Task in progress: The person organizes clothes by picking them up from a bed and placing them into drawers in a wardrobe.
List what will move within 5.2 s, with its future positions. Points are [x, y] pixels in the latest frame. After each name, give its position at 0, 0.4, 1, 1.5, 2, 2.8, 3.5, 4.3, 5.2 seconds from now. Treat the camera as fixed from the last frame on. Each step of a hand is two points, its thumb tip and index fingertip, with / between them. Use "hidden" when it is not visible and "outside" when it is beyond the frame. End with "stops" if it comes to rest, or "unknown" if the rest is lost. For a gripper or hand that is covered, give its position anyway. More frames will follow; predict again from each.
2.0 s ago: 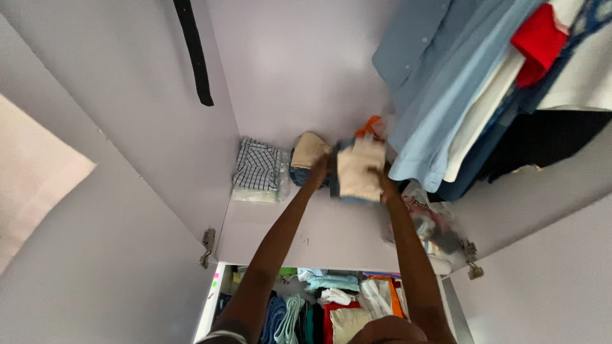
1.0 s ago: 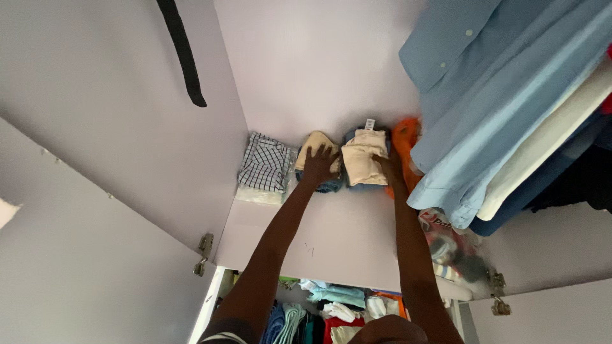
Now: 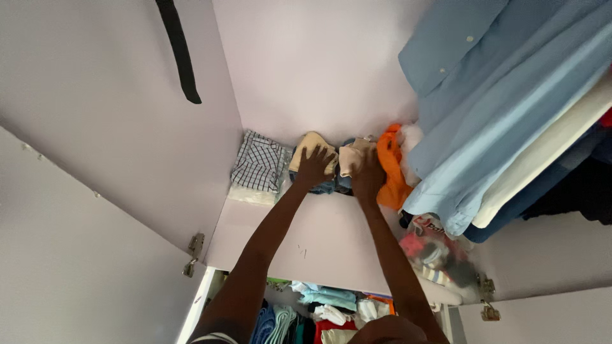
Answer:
stack of folded cream and denim clothes: [356, 162] [347, 170] [357, 191] [357, 191] hidden hidden hidden hidden hidden
left hand: [335, 176]/[335, 152] [334, 183]/[331, 156] [254, 314]/[279, 289] outside unknown
right hand: [353, 162]/[369, 146] [341, 176]/[351, 159] [389, 277]/[375, 267] outside outside unknown

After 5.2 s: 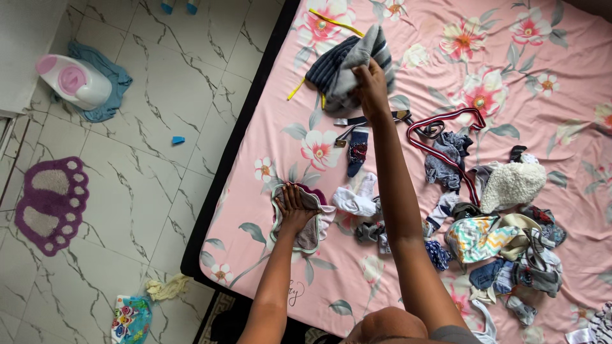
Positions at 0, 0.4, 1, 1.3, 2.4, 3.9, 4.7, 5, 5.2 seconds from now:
gray cap with cartoon patch: [359, 72] [357, 56] [360, 113] outside outside outside outside outside [378, 341]
navy striped knit hat: [330, 67] [329, 71] [331, 83] [377, 318] [394, 310] [386, 341] [414, 305] [385, 305] [385, 305]
yellow hat with strings: [387, 99] [387, 99] [350, 230] [331, 296] [371, 324] [356, 311] hidden hidden hidden
left hand: [323, 211]/[294, 183] [320, 213]/[293, 186] [318, 215]/[291, 186] [315, 209]/[287, 179] [357, 316]/[362, 301] outside/[343, 337] [389, 311]/[376, 287] [359, 308]/[349, 283] [362, 286]/[351, 267]
right hand: [359, 71]/[355, 67] [363, 74]/[385, 72] [355, 104]/[356, 94] [365, 244]/[366, 220] [397, 339]/[405, 331] outside/[413, 333] [407, 326]/[410, 313] [397, 312]/[407, 295] [482, 272]/[484, 270]

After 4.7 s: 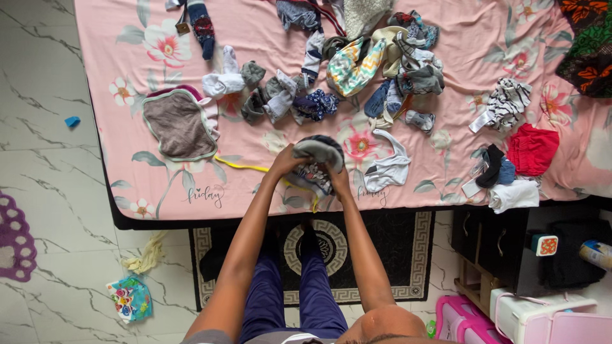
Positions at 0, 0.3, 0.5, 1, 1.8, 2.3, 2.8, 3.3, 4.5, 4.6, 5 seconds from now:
gray cap with cartoon patch: [317, 164] [294, 171] [286, 172] [286, 172] [286, 172] [286, 172] hidden hidden hidden hidden hidden
navy striped knit hat: [320, 140] [295, 151] [295, 151] [295, 151] [295, 151] [295, 151] hidden hidden hidden hidden hidden
white fluffy hat with ears: [366, 14] [366, 14] [366, 14] [372, 4] [299, 204] [288, 208] [292, 173] [286, 171] [280, 158] [280, 158] [289, 146]
colorful zigzag hat: [354, 67] [354, 67] [354, 67] [354, 67] [354, 67] [354, 67] [354, 67] [350, 97] [297, 202] [296, 198] [291, 171]
left hand: [308, 159]/[294, 149] [284, 170]/[267, 156] [277, 151]/[262, 140] [269, 143]/[255, 139] [269, 218]/[279, 199] [273, 212]/[277, 200] [275, 166]/[264, 155] [277, 170]/[258, 154] [266, 175]/[281, 173] [265, 171]/[279, 169] [267, 152]/[257, 151]
right hand: [326, 162]/[331, 156] [314, 156]/[319, 141] [362, 84]/[364, 82] outside [316, 212]/[325, 178] [303, 241]/[308, 216] [338, 138]/[348, 130] [367, 92]/[365, 90] [325, 201]/[326, 184] [325, 196]/[327, 182] [318, 164]/[322, 157]

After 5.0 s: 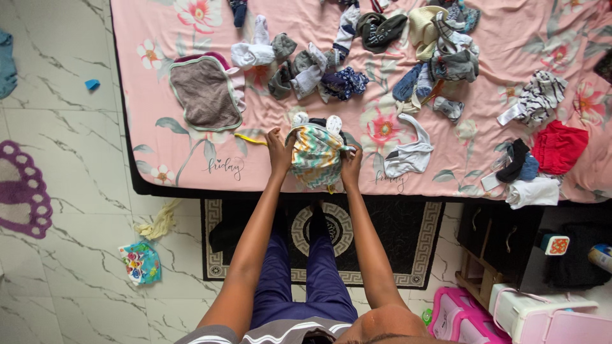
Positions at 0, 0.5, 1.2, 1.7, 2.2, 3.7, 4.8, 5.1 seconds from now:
white fluffy hat with ears: [318, 129] [316, 134] [350, 192] [390, 284] outside outside outside outside
colorful zigzag hat: [317, 155] [315, 165] [336, 221] [349, 291] outside outside outside outside
left hand: [294, 134]/[284, 132] [300, 151]/[302, 147] [322, 197]/[331, 196] [363, 268]/[358, 270] outside outside outside outside
right hand: [345, 150]/[350, 143] [333, 153]/[331, 143] [373, 206]/[356, 198] [380, 314]/[367, 292] outside outside outside outside

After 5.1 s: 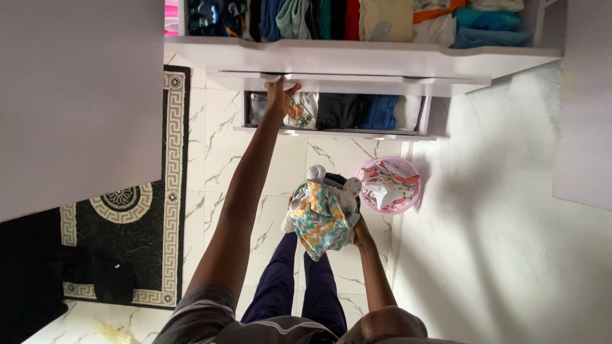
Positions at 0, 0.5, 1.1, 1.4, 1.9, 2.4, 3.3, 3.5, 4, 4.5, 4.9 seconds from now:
white fluffy hat with ears: [335, 191] [328, 184] [295, 115] [307, 109] hidden hidden hidden hidden hidden hidden hidden
colorful zigzag hat: [319, 219] [314, 211] [291, 137] [304, 127] [309, 112] [315, 116] [304, 118] stops
drawer of red, white and denim clothes: [344, 82] [350, 92] [363, 101] stops
drawer of gray, black and blue clothes: [337, 115] [337, 115] [337, 115] [337, 115] [337, 115] [337, 115] [337, 115] [324, 153] [338, 152] [343, 143] [344, 146]
left hand: [282, 73]/[277, 78] [282, 90]/[273, 90] [319, 145]/[298, 130] [327, 137]/[314, 115] [328, 109]/[323, 95] [321, 129]/[318, 109] [293, 171]/[265, 167] [272, 159]/[252, 167] [268, 152]/[248, 163] [270, 146]/[249, 153] [278, 155]/[256, 162]
right hand: [341, 209]/[335, 202] [346, 196]/[342, 188] [323, 128]/[325, 113] [336, 114]/[333, 109] [339, 101]/[354, 93] [341, 102]/[348, 95] [382, 138]/[382, 137] [438, 176]/[449, 183] [432, 184]/[454, 185] [433, 176]/[459, 182] [418, 174]/[443, 186]

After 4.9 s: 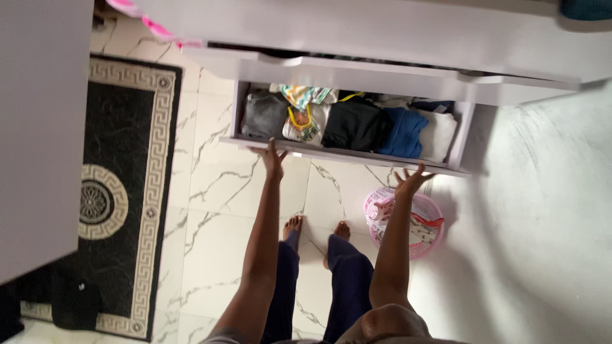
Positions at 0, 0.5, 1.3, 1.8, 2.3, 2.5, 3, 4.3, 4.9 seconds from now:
drawer of red, white and denim clothes: [381, 73] [381, 73] [381, 73] [381, 73] [381, 73] [381, 73] [381, 73] [343, 96] [324, 166]
drawer of gray, black and blue clothes: [348, 127] [350, 132] [354, 131] [354, 131] [356, 142] [361, 147] [353, 167] hidden hidden
drawer of shoes: hidden [336, 165] [341, 161] [335, 157] [344, 156] [344, 156] hidden hidden hidden
left hand: [272, 138]/[247, 145] [270, 128]/[249, 136] [258, 154]/[264, 166] [255, 141]/[274, 132] [261, 133]/[276, 133] [263, 128]/[275, 132] [271, 131]/[282, 131] [192, 120]/[193, 122] [159, 196]/[163, 200]
right hand: [422, 162]/[446, 176] [427, 163]/[432, 167] [409, 184]/[389, 177] [420, 162]/[399, 144] [429, 167]/[405, 151] [433, 166]/[409, 150] [434, 170]/[411, 157] [489, 121]/[488, 121] [460, 195]/[462, 193]

